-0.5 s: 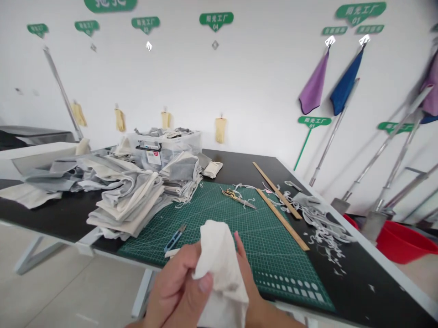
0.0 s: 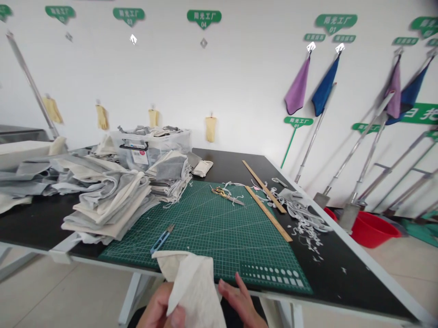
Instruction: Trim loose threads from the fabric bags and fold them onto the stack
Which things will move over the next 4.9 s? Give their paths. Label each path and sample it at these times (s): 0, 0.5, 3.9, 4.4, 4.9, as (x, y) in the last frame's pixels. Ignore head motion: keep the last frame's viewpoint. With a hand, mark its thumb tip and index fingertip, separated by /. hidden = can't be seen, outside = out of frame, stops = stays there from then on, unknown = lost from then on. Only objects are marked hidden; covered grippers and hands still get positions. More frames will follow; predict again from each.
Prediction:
cream fabric bag: (212, 293) (219, 320) outside outside outside
right hand: outside/(220, 287) (238, 327)/(227, 311) outside outside outside

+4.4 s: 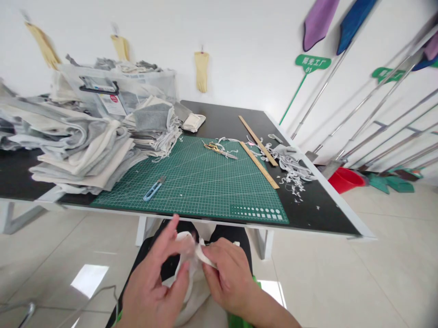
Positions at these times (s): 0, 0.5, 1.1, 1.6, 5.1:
cream fabric bag: (193, 284) (188, 276) (187, 290) (183, 287) (176, 283)
left hand: (184, 262)/(173, 226) (180, 267)/(162, 230) (182, 263)/(193, 254) (159, 257)/(165, 254) (169, 285)/(175, 248)
right hand: (207, 262)/(198, 255) (204, 266)/(194, 259) (202, 268)/(191, 260) (204, 266)/(193, 256) (199, 295)/(186, 279)

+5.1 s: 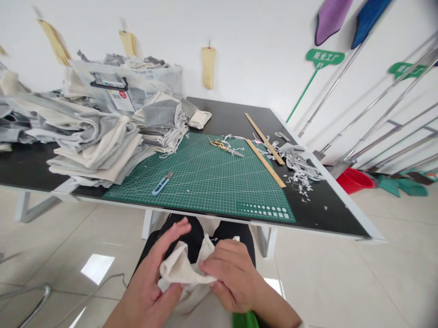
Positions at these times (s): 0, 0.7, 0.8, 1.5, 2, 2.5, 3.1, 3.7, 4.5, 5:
cream fabric bag: (188, 273) (187, 269) (186, 269) (187, 263) (208, 263) (211, 266) (214, 264) (198, 276) (198, 273) (201, 271)
blue thread snips: (162, 184) (162, 184) (162, 184) (162, 184) (162, 184) (162, 184) (162, 184) (165, 180) (176, 210) (188, 247)
left hand: (181, 276)/(187, 241) (159, 254)/(141, 259) (150, 251)/(132, 262) (164, 244)/(164, 238) (205, 256)/(207, 253) (203, 264)/(206, 269) (210, 268)/(208, 274) (167, 184)/(158, 187) unknown
right hand: (212, 286)/(199, 270) (228, 244)/(217, 234) (231, 241)/(219, 232) (246, 228)/(239, 218) (214, 262)/(213, 266) (215, 264)/(210, 266) (219, 256)/(213, 263) (215, 236)/(214, 250) (209, 239)/(211, 252) (207, 243)/(199, 255)

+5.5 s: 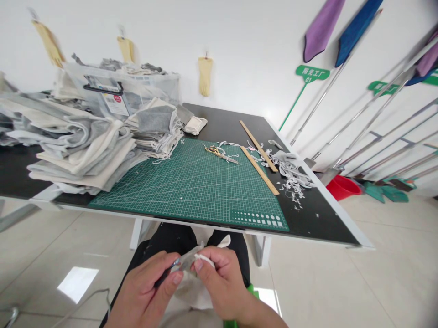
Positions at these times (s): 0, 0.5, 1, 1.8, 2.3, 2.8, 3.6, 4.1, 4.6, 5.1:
cream fabric bag: (192, 290) (190, 293) (182, 294) (187, 302) (158, 284) (183, 280) (192, 276) (202, 286) (199, 293) (199, 295)
blue thread snips: (177, 265) (174, 269) (164, 260) (163, 277) (143, 275) (122, 273) (174, 291) (173, 292) (169, 301) (174, 302)
left hand: (180, 273)/(183, 267) (178, 276)/(183, 268) (165, 265)/(171, 261) (180, 270)/(178, 277) unknown
right hand: (196, 259)/(195, 280) (193, 262)/(192, 281) (190, 262)/(187, 282) (182, 273)/(194, 302) (215, 273)/(206, 271) (225, 274)/(218, 273) (204, 277)/(198, 277) (208, 265)/(203, 279) (200, 274)/(197, 284) (199, 272)/(195, 282)

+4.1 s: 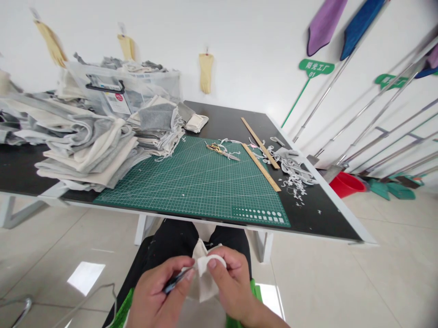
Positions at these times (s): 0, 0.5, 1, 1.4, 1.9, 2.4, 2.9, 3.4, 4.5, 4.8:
cream fabric bag: (204, 278) (200, 284) (201, 286) (202, 287) (202, 288) (201, 288) (200, 289) (200, 290) (196, 286) (198, 287)
blue thread snips: (175, 282) (172, 289) (177, 291) (178, 293) (175, 291) (175, 291) (173, 290) (172, 291) (179, 273) (186, 267)
left hand: (193, 272)/(195, 268) (191, 273)/(193, 280) (194, 279)/(196, 285) (195, 279)/(201, 272) (195, 276)/(198, 265) (194, 276)/(199, 266) (192, 273)/(197, 266) (191, 273)/(196, 271) (173, 280)/(187, 261) (187, 276)/(195, 263)
right hand: (210, 258)/(204, 272) (202, 266)/(199, 276) (201, 265)/(197, 274) (200, 266)/(196, 280) (200, 268)/(197, 279) (200, 268)/(200, 285) (196, 270)/(193, 279) (196, 268)/(196, 279) (201, 258)/(199, 273) (203, 258)/(196, 269)

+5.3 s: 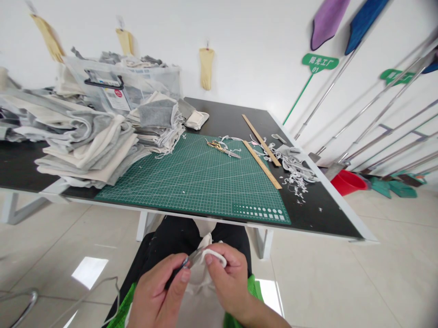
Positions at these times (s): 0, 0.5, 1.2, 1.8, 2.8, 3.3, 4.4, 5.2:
left hand: (188, 270)/(193, 260) (189, 273)/(194, 262) (188, 273)/(193, 263) (188, 272)/(193, 264) (187, 272)/(193, 265) (183, 273)/(189, 267) (187, 276)/(192, 268) (186, 275)/(191, 270)

